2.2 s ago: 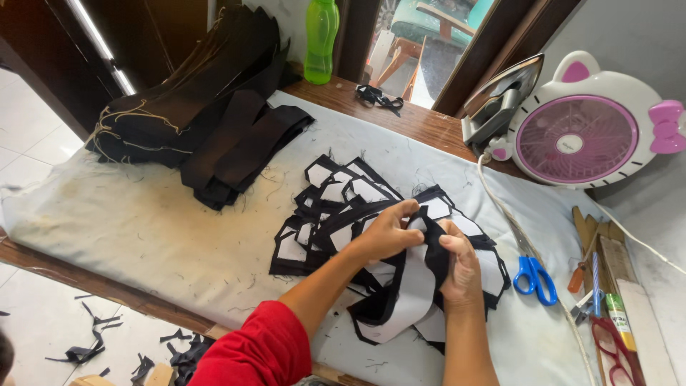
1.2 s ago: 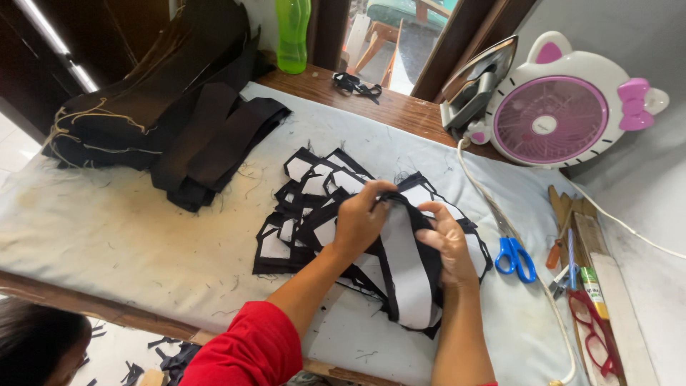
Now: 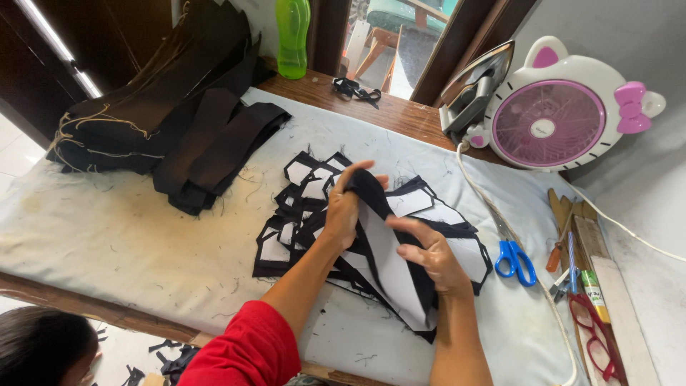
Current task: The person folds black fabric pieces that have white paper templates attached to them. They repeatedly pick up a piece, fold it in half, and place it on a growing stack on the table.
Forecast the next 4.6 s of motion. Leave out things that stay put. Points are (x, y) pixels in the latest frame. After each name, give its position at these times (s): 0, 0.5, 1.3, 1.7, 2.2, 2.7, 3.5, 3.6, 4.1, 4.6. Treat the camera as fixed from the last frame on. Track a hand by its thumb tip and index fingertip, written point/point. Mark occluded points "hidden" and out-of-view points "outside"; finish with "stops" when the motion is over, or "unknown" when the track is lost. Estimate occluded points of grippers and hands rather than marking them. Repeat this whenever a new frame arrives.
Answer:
black fabric piece with white template: (391, 252) (435, 210) (399, 261) (389, 272) (392, 283) (414, 278) (422, 287) (422, 289) (377, 244) (368, 239)
left hand: (360, 194)/(371, 161) (417, 235)/(414, 224) (402, 227)/(404, 180) (399, 222)/(410, 198) (410, 239)/(413, 208) (413, 220)/(418, 208) (424, 243)/(423, 240) (423, 245)/(422, 242) (363, 209)/(370, 180) (370, 191)/(374, 180)
right hand: (395, 251)/(390, 220) (439, 216)/(447, 209) (471, 216)/(442, 208) (410, 233)/(414, 226) (401, 231)/(411, 223) (439, 209)/(433, 215) (444, 209)/(438, 228) (445, 210)/(438, 225) (378, 199)/(369, 189) (363, 203)/(361, 204)

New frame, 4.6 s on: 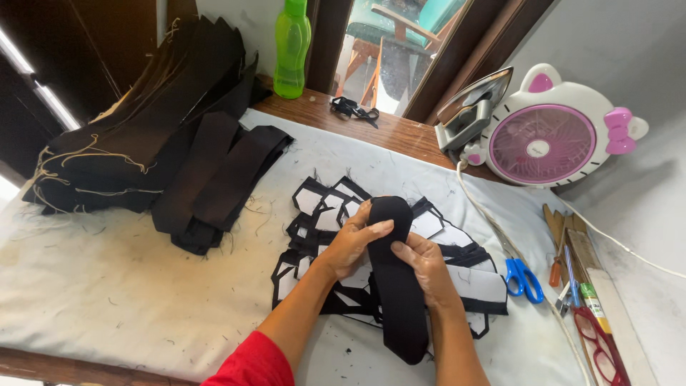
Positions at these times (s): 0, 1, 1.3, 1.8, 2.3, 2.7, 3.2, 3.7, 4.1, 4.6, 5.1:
black fabric piece with white template: (397, 279) (402, 304) (407, 293) (410, 227) (415, 222) (408, 220) (402, 215) (382, 197) (372, 201) (369, 206) (378, 214)
left hand: (396, 229)/(397, 216) (399, 231)/(388, 217) (390, 225)/(390, 221) (349, 196)/(345, 197) (370, 206)/(358, 196) (366, 202)/(353, 191) (347, 193)/(344, 193) (404, 233)/(408, 230) (392, 225)/(391, 229) (382, 220)/(371, 209) (405, 258)/(408, 228)
right hand: (387, 240)/(384, 241) (404, 236)/(400, 243) (405, 250)/(402, 254) (471, 232)/(470, 239) (481, 233)/(480, 229) (475, 231)/(480, 228) (467, 235)/(468, 219) (421, 230)/(426, 221) (410, 244)/(406, 226) (391, 239)/(393, 226) (427, 243)/(419, 238)

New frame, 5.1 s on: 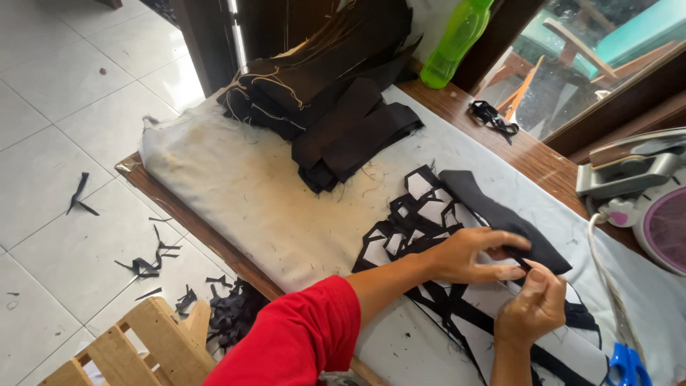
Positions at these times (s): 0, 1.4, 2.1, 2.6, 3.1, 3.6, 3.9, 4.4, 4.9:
black fabric piece with white template: (502, 220) (365, 131) stops
black fabric piece with white template: hidden (473, 262) (488, 268) (485, 262) (483, 256) stops
left hand: (513, 275)/(527, 248) (467, 250)/(472, 244) (479, 253)/(483, 250) (478, 256)/(469, 252) (473, 251)/(467, 249) (471, 245)/(462, 248) (473, 248)/(458, 256) (468, 247)/(458, 253) (474, 243)/(471, 247)
right hand: (542, 273)/(531, 265) (452, 262)/(507, 246) (445, 286)/(506, 281) (444, 313)/(499, 302) (443, 317)/(501, 308) (442, 316)/(500, 309) (440, 315)/(500, 307) (436, 333)/(487, 324) (434, 327)/(479, 313)

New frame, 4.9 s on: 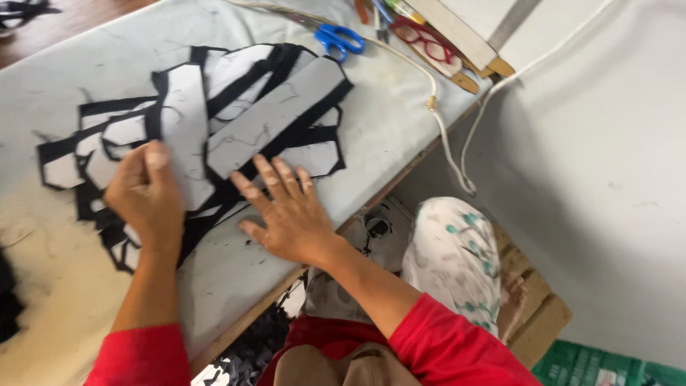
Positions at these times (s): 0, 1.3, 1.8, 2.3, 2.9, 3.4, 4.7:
black fabric piece with white template: (184, 134) (193, 177) (222, 194) (204, 208) (217, 189) (227, 178) (234, 183)
left hand: (150, 149)/(161, 151) (83, 136)/(102, 136) (169, 135)/(176, 138) (178, 149)/(179, 146) (166, 113)/(169, 116) (184, 116)/(172, 115) (204, 124)/(190, 113)
right hand: (240, 223)/(235, 173) (290, 199)/(308, 194) (206, 169)/(210, 167) (185, 139)/(188, 133) (180, 117)/(168, 101) (188, 114)/(174, 109) (208, 116)/(210, 111)

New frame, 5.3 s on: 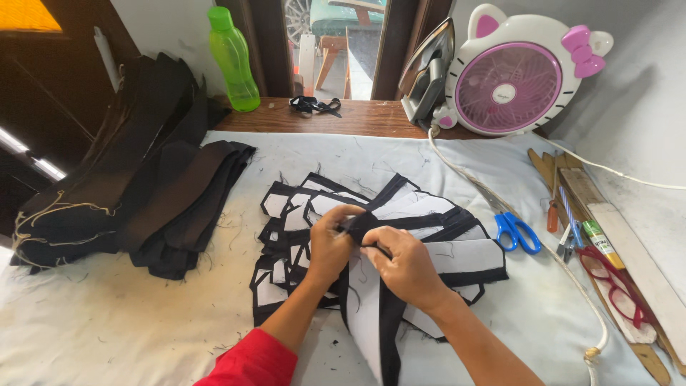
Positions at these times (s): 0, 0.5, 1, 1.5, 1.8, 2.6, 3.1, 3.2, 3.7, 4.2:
black fabric piece with white template: (370, 298) (377, 294) (384, 301) (416, 298) (395, 174) (384, 291) (406, 305) (409, 301) (403, 304) (410, 299)
left hand: (365, 225)/(365, 211) (350, 224)/(367, 223) (368, 216)/(367, 214) (361, 206)/(385, 217) (321, 198)/(364, 201) (356, 225)/(370, 197) (390, 246)/(401, 226) (386, 239)/(393, 229) (375, 227)/(384, 241) (385, 241)/(393, 242)
right hand: (366, 250)/(362, 243) (383, 242)/(379, 236) (382, 242)/(381, 241) (397, 221)/(396, 227) (417, 266)/(396, 242) (376, 249)/(379, 215) (424, 227)/(412, 223) (417, 228)/(407, 226) (414, 210)/(411, 236) (414, 212)/(417, 235)

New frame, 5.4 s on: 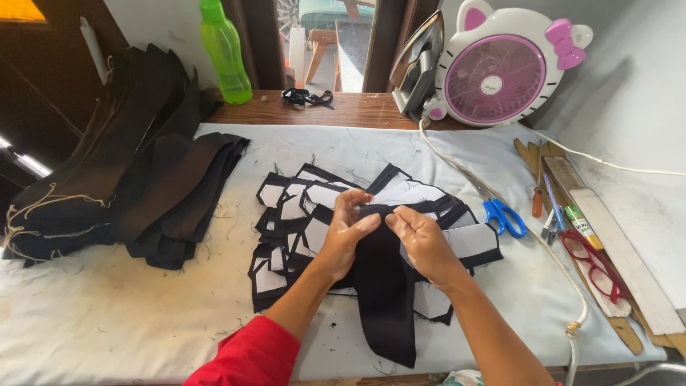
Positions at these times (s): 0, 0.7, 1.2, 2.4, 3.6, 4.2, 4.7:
black fabric piece with white template: (384, 284) (350, 208) (361, 211) (346, 196) (184, 152) (170, 185) (170, 185)
black fabric piece with white template: hidden (370, 273) (370, 273) (370, 273) (370, 273) (370, 271) (394, 232)
left hand: (377, 215)/(361, 192) (302, 179)/(296, 166) (365, 202)/(365, 195) (361, 205)/(366, 205) (185, 172)/(204, 171) (366, 211)/(366, 209) (354, 197)/(372, 180)
right hand: (392, 217)/(390, 234) (392, 230)/(392, 213) (409, 207)/(405, 208) (399, 217)/(391, 222) (395, 226)/(391, 219) (391, 243)/(396, 222) (402, 217)/(407, 219)

